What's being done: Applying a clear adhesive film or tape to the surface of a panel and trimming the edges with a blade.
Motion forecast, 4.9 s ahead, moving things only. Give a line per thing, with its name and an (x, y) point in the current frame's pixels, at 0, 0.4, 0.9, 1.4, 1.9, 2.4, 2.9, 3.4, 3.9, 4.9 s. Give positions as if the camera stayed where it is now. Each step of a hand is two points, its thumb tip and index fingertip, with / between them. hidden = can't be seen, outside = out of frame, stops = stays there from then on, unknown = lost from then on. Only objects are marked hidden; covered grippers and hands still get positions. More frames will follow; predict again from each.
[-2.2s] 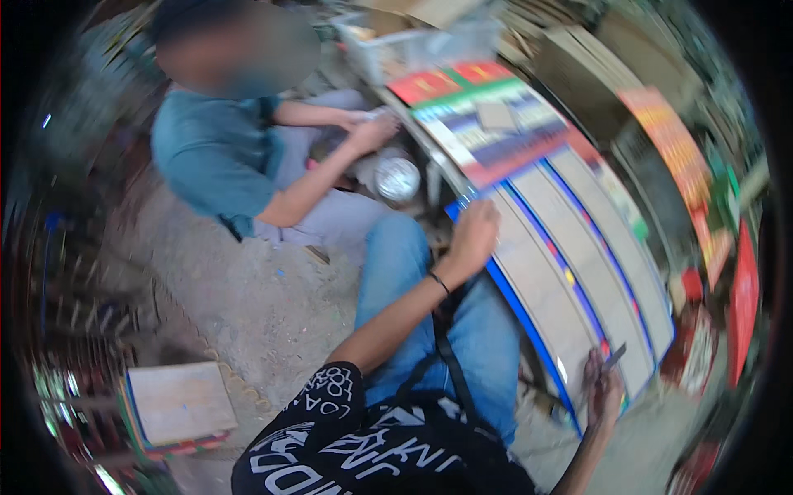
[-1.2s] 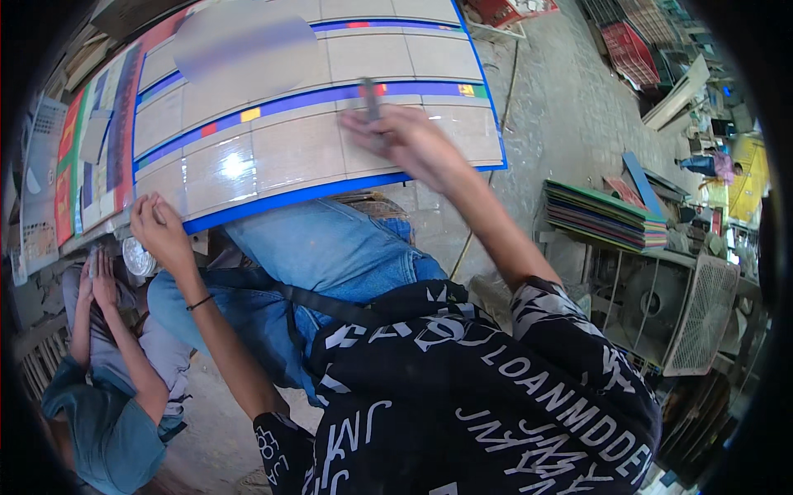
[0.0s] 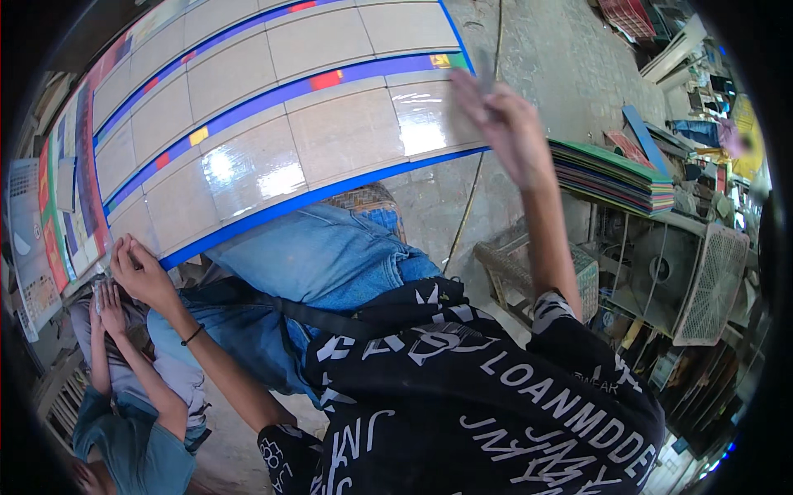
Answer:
flat grey metal blade: (486, 84) (491, 93) (532, 85) (479, 74) (479, 73) (475, 74) (472, 74) (473, 73) (466, 82) (475, 72)
left hand: (133, 240)/(127, 236) (133, 244)/(127, 238) (132, 246)/(125, 241) (380, 153)/(390, 112) (405, 171)/(404, 113) (378, 152)/(377, 112) (397, 176)/(400, 91) (404, 176)/(402, 92) (400, 186)/(381, 130) (156, 245)/(139, 226)
right hand: (490, 99)/(478, 91) (499, 112)/(476, 101) (531, 106)/(519, 102) (472, 100)/(465, 100) (472, 100)/(465, 98) (468, 101)/(471, 109) (464, 103)/(471, 110) (465, 104)/(472, 109) (464, 103)/(463, 102) (472, 105)/(469, 96)

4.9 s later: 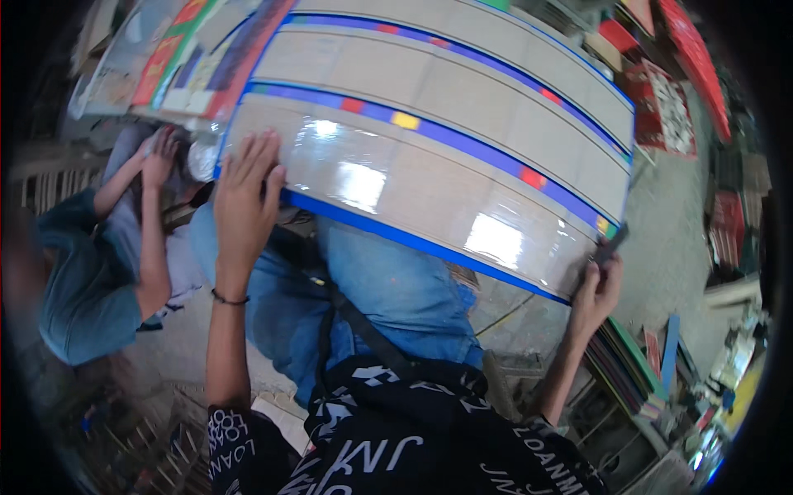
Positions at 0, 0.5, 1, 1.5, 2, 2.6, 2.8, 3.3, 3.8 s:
flat grey metal blade: (611, 245) (621, 275) (609, 282) (609, 285) (606, 282) (607, 282) (606, 283) (595, 299) (616, 320)
roll of clear tape: hidden hidden (601, 279) (601, 279) (568, 251) (571, 260) stops
left hand: (278, 168)/(275, 137) (522, 264)/(537, 248) (584, 276)/(597, 265) (563, 337)/(576, 324) (546, 276)/(542, 262) (553, 257)/(559, 268) (555, 258)/(560, 268) (556, 265)/(560, 263) (574, 276)/(567, 275)
right hand: (592, 266)/(595, 258) (612, 297)/(613, 297) (607, 298)/(613, 282) (607, 298)/(612, 283) (606, 296)/(611, 276) (604, 297)/(611, 279) (603, 297)/(611, 280) (588, 318)/(603, 298) (612, 339)/(616, 324)

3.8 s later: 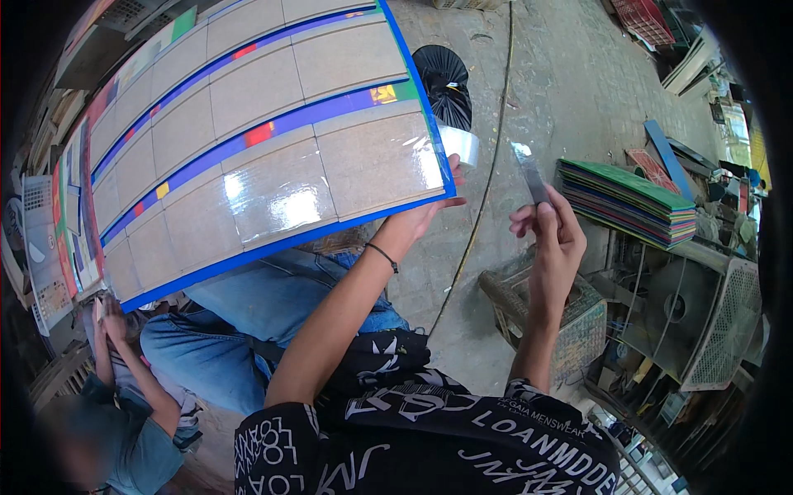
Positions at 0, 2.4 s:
roll of clear tape: (456, 146) (452, 229)
left hand: (454, 163)/(455, 164) (478, 345)/(495, 330)
right hand: (540, 203)/(537, 181) (634, 68)/(604, 18)

